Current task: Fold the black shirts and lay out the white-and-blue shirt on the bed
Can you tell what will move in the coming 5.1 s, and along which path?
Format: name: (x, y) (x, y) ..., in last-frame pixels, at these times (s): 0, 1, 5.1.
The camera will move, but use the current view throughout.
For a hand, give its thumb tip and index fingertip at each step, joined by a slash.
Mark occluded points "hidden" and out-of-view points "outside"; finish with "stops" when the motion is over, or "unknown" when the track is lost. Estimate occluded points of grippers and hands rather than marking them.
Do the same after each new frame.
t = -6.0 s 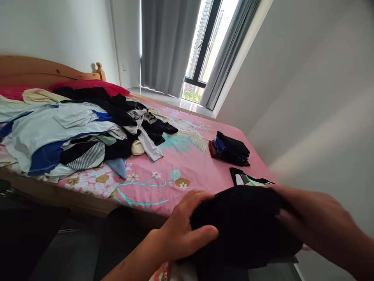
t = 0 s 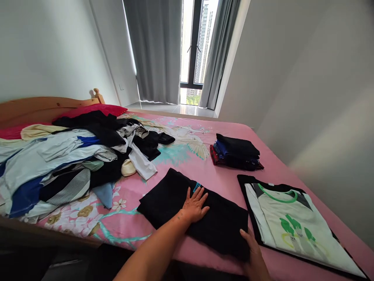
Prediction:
black garment with small teal label: (196, 212) (164, 200) (180, 223)
left hand: (210, 207)/(209, 193) (147, 217)/(151, 214) unknown
right hand: (240, 228)/(237, 218) (176, 190)/(183, 186) (208, 219)/(197, 216)

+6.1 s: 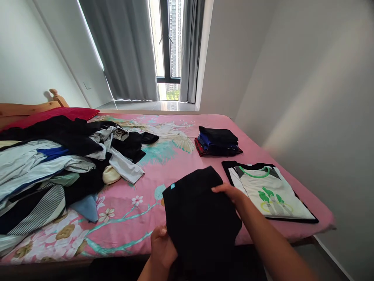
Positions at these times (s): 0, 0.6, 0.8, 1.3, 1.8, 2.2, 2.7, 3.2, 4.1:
black garment with small teal label: (202, 219) (191, 208) (191, 209) (194, 221) (195, 222) (196, 225) (201, 223) (187, 206) (188, 203)
left hand: (169, 220)/(179, 214) (166, 237)/(162, 233) (166, 219)/(162, 213) (183, 242)/(183, 244) (189, 247)/(186, 241) (178, 221)/(183, 219) (180, 210)/(182, 205) (204, 240)/(208, 238) (149, 195)/(150, 194)
right hand: (210, 192)/(206, 192) (197, 252)/(196, 257) (198, 249)/(194, 247) (203, 235)/(192, 229) (200, 238)/(194, 238) (201, 242)/(198, 241) (216, 229)/(212, 223) (225, 183)/(225, 184) (205, 200)/(208, 195)

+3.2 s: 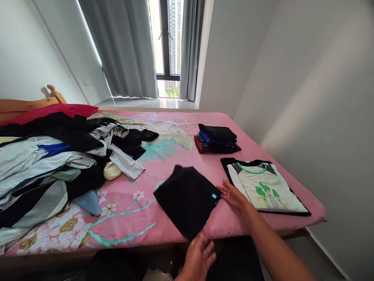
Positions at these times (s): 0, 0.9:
left hand: (203, 231)/(207, 229) (150, 190)/(150, 188)
right hand: (224, 178)/(223, 179) (204, 194)/(207, 189)

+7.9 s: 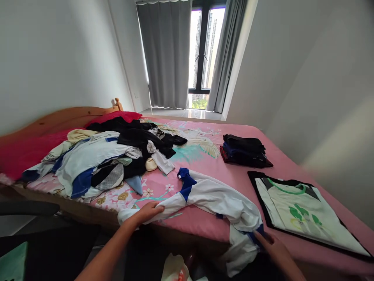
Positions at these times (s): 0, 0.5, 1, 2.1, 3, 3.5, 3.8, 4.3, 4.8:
white-and-blue long-sleeve shirt: (210, 199) (208, 194) (205, 188) (198, 194) (216, 191) (208, 146) (210, 134) (196, 193) (194, 191)

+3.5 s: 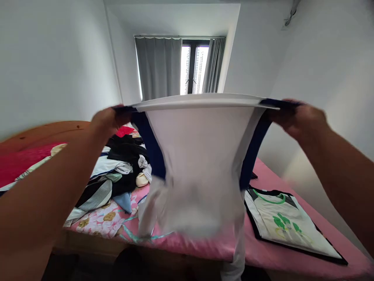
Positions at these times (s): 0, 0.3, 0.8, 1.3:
white-and-blue long-sleeve shirt: (199, 160) (199, 149) (188, 208) (187, 206)

